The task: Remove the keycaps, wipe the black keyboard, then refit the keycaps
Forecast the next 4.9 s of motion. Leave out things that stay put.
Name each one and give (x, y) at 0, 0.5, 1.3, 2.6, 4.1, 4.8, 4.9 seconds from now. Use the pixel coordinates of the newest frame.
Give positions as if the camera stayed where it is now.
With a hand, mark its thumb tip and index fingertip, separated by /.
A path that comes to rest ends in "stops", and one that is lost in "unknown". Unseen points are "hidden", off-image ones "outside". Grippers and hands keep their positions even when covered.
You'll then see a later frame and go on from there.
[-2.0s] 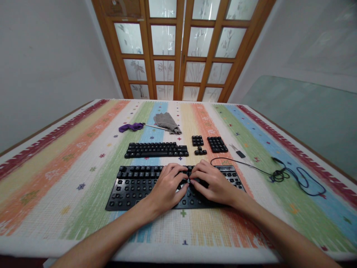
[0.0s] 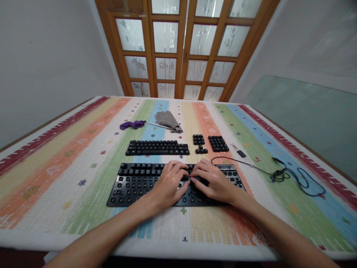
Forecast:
black keycap: hidden hidden hidden hidden (180, 139) (183, 177) (182, 177)
left hand: (188, 181)/(190, 179) (188, 181)/(189, 178) (188, 180)/(188, 177) (192, 187)/(193, 182) (179, 181)/(181, 170) (181, 181)/(185, 174) (181, 181)/(185, 175)
right hand: (193, 179)/(190, 180) (192, 179)/(189, 181) (197, 170)/(196, 173) (191, 179)/(191, 182) (181, 141)/(182, 140) (186, 179)/(183, 178) (186, 179)/(183, 179)

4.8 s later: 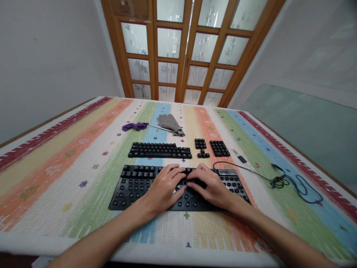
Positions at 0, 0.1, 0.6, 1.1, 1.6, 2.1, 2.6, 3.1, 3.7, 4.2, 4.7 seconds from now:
black keycap: hidden hidden hidden hidden hidden (175, 144) (181, 161) (179, 181) (181, 180) (182, 182) (179, 178)
left hand: (184, 185)/(188, 178) (184, 185)/(188, 179) (187, 187)/(190, 185) (187, 190)/(189, 186) (173, 175)/(175, 170) (171, 173)/(172, 168) (174, 179)/(177, 170) (178, 186)/(181, 176) (180, 184)/(182, 183) (180, 184)/(181, 187) (176, 183)/(178, 184)
right hand: (190, 183)/(187, 182) (189, 183)/(187, 183) (191, 189)/(189, 191) (190, 188)/(191, 191) (180, 146)/(178, 148) (175, 145)/(175, 145) (184, 161)/(184, 160) (184, 185)/(180, 187) (185, 188)/(183, 192) (184, 187)/(184, 191) (182, 175)/(184, 180)

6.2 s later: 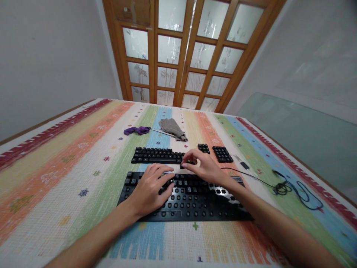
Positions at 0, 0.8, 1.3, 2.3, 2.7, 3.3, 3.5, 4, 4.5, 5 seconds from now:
black keycap: (182, 165) (182, 188) (182, 187) (183, 188) (185, 188) hidden hidden hidden hidden hidden
left hand: (172, 183)/(177, 178) (181, 191)/(185, 188) (181, 191)/(184, 189) (182, 192)/(184, 189) (183, 192)/(184, 191) (186, 200)/(185, 192) (186, 202)/(186, 193) (174, 190)/(177, 186) (173, 189)/(175, 186) (172, 189)/(174, 186)
right hand: (183, 164)/(184, 163) (186, 189)/(183, 189) (187, 192)/(182, 193) (188, 192)/(182, 193) (190, 191)/(184, 193) (189, 189)/(185, 195) (190, 190)/(185, 195) (190, 157)/(186, 160) (172, 149)/(170, 151) (174, 148)/(172, 149)

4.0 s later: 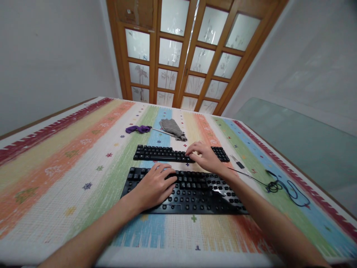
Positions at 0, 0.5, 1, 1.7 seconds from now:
right hand: (190, 155)/(186, 157) (172, 148)/(171, 149) (174, 147)/(172, 147) (174, 147)/(167, 149)

